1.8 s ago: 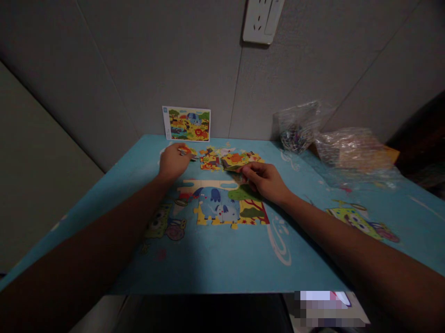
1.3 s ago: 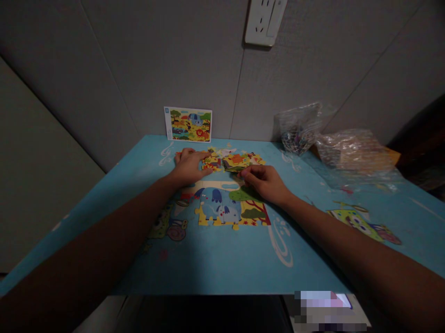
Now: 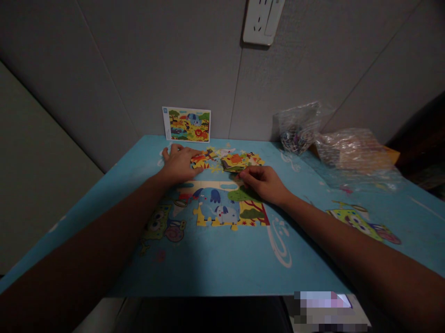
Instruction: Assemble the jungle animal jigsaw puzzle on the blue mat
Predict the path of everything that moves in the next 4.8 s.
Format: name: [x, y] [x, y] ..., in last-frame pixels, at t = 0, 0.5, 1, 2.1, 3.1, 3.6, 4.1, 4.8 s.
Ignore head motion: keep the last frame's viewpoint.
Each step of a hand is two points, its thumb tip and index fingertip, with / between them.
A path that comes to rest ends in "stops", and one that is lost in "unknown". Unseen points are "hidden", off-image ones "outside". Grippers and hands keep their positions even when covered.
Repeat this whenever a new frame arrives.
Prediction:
puzzle piece with tiger stripes: [201, 161] [206, 160] [188, 153] [183, 157] hidden hidden hidden hidden
orange and yellow puzzle piece: [235, 160] [235, 160] [235, 160] [228, 169] [219, 159] [198, 155] hidden hidden
left hand: [203, 169]/[202, 154] [208, 168]/[205, 146] [195, 157]/[183, 141] [223, 178]/[221, 170] [214, 167]/[210, 157] [195, 162]/[189, 156] [204, 164]/[202, 158] [209, 162]/[204, 157]
right hand: [238, 175]/[239, 183] [239, 170]/[238, 179] [243, 164]/[241, 174] [237, 175]/[233, 170] [237, 177]/[234, 172] [237, 177]/[237, 175] stops

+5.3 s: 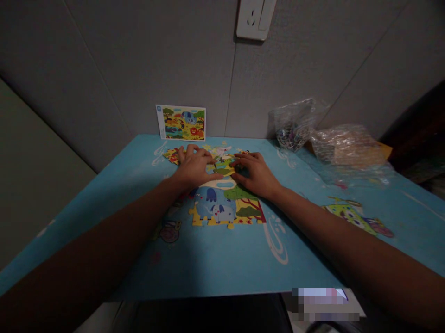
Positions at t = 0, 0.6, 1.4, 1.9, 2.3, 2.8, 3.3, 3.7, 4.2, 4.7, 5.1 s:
stack of green and yellow puzzle pieces: [225, 166] [233, 166] [234, 165] [234, 165] [234, 166] [234, 167] [237, 164] [237, 164] [239, 163] [245, 161] [244, 161]
left hand: [223, 177]/[216, 165] [210, 166]/[213, 144] [199, 154]/[202, 150] [202, 156]/[197, 154] [215, 174]/[222, 162] [222, 175]/[224, 164] [205, 157]/[204, 151] [214, 161]/[216, 153] [209, 161]/[211, 149] [201, 159]/[206, 147] [201, 162]/[204, 151]
right hand: [233, 175]/[231, 169] [233, 173]/[237, 153] [230, 176]/[232, 159] [236, 171]/[234, 164] [237, 172]/[235, 161] [235, 175]/[232, 156] [237, 168]/[238, 149] [233, 174]/[237, 152] [237, 171]/[241, 153] [243, 171]/[245, 152] [245, 173]/[248, 156]

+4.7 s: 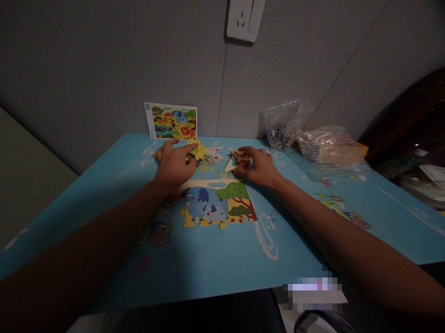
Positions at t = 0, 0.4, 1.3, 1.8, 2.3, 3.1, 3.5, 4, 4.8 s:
left hand: [192, 159]/[197, 147] [193, 162]/[196, 151] [189, 162]/[191, 153] [200, 170]/[213, 155] [209, 160]/[215, 158] [188, 147]/[190, 138] [188, 154]/[194, 152] [210, 175]/[221, 156] [191, 163]/[207, 149]
right hand: [235, 171]/[236, 152] [237, 173]/[240, 156] [240, 164]/[241, 149] [241, 165]/[243, 147] [223, 168]/[225, 149] [253, 156]/[253, 147] [244, 167]/[246, 152] [232, 171]/[234, 143] [244, 159]/[253, 145]

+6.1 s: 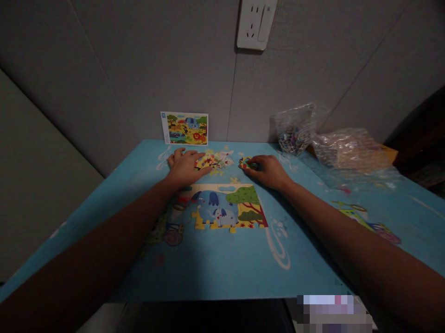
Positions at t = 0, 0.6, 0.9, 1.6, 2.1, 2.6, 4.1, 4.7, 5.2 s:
stack of green and yellow puzzle pieces: [246, 165] [231, 173] [246, 165] [235, 168] [237, 164] [234, 170] [241, 166] [234, 164] [237, 161]
green foliage puzzle piece: hidden hidden hidden hidden hidden hidden [213, 164] [220, 164] [215, 173]
left hand: [210, 168]/[204, 154] [222, 168]/[223, 161] [208, 165]/[201, 155] [217, 177]/[216, 151] [218, 180]/[222, 153] [226, 182]/[230, 151] [213, 169]/[208, 157] [218, 173]/[219, 154] [222, 181]/[226, 154]
right hand: [244, 168]/[245, 166] [234, 169]/[228, 164] [253, 161]/[250, 159] [233, 173]/[229, 160] [244, 163]/[240, 157] [237, 165]/[234, 156] [251, 162]/[251, 156] [231, 177]/[229, 158] [243, 162]/[236, 159]

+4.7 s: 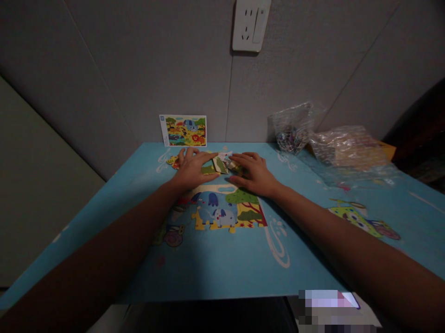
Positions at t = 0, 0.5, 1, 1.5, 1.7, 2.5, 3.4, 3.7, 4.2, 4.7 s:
orange and yellow puzzle piece: hidden hidden hidden hidden hidden [191, 164] [227, 171] [227, 171] [239, 161] [246, 158]
stack of green and yellow puzzle pieces: [233, 165] [236, 162] [230, 172] [238, 163] [238, 163] [240, 165] hidden hidden hidden [241, 171]
green foliage puzzle piece: [219, 165] [214, 174] [221, 175] [216, 158] [213, 156] hidden hidden hidden hidden hidden
left hand: [218, 174]/[218, 155] [221, 182]/[225, 155] [232, 185]/[238, 159] [219, 162]/[210, 163] [216, 161]/[206, 166] [193, 166]/[188, 158] [221, 177]/[220, 167] [220, 178]/[220, 168] [215, 178]/[220, 169] [214, 174]/[217, 165]
right hand: [230, 178]/[228, 159] [242, 163]/[235, 160] [229, 171]/[230, 170] [240, 160]/[249, 168] [240, 160]/[248, 168] [251, 157]/[252, 155] [232, 170]/[233, 173] [232, 169]/[233, 172] [245, 159]/[242, 161] [254, 154]/[252, 157]

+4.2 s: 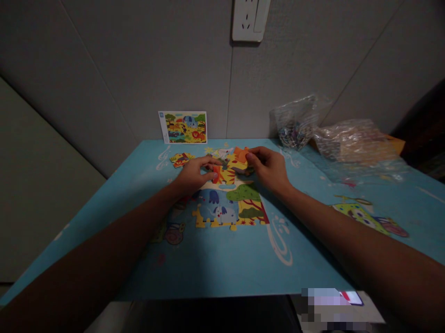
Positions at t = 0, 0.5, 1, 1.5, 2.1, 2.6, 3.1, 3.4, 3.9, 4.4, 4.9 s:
puzzle piece with small lion face and purple patch: hidden hidden hidden hidden hidden [184, 160] [191, 150] [227, 172] [261, 232] [264, 244] [264, 245]
puzzle piece with tiger stripes: [224, 176] [222, 174] [208, 170] [202, 159] [209, 161] [205, 166] stops
orange and yellow puzzle piece: [240, 157] [247, 154] [243, 155] [243, 156] [241, 157] [240, 159] [237, 165] stops
left hand: [216, 175]/[220, 166] [215, 171]/[218, 162] [211, 163]/[209, 154] [199, 159]/[202, 147] [202, 155]/[195, 150] [182, 160]/[179, 147] [193, 161]/[189, 143] [222, 179]/[227, 156] [236, 238]/[253, 217] [242, 240]/[248, 228] [242, 235]/[244, 231]
right hand: [247, 155]/[243, 157] [256, 150]/[254, 154] [251, 151]/[250, 154] [251, 152]/[250, 155] [249, 153]/[248, 156] [248, 154]/[246, 157] [246, 154]/[247, 151] [235, 165]/[239, 173] [269, 233]/[283, 232] [268, 245]/[286, 236] [265, 242]/[285, 234]

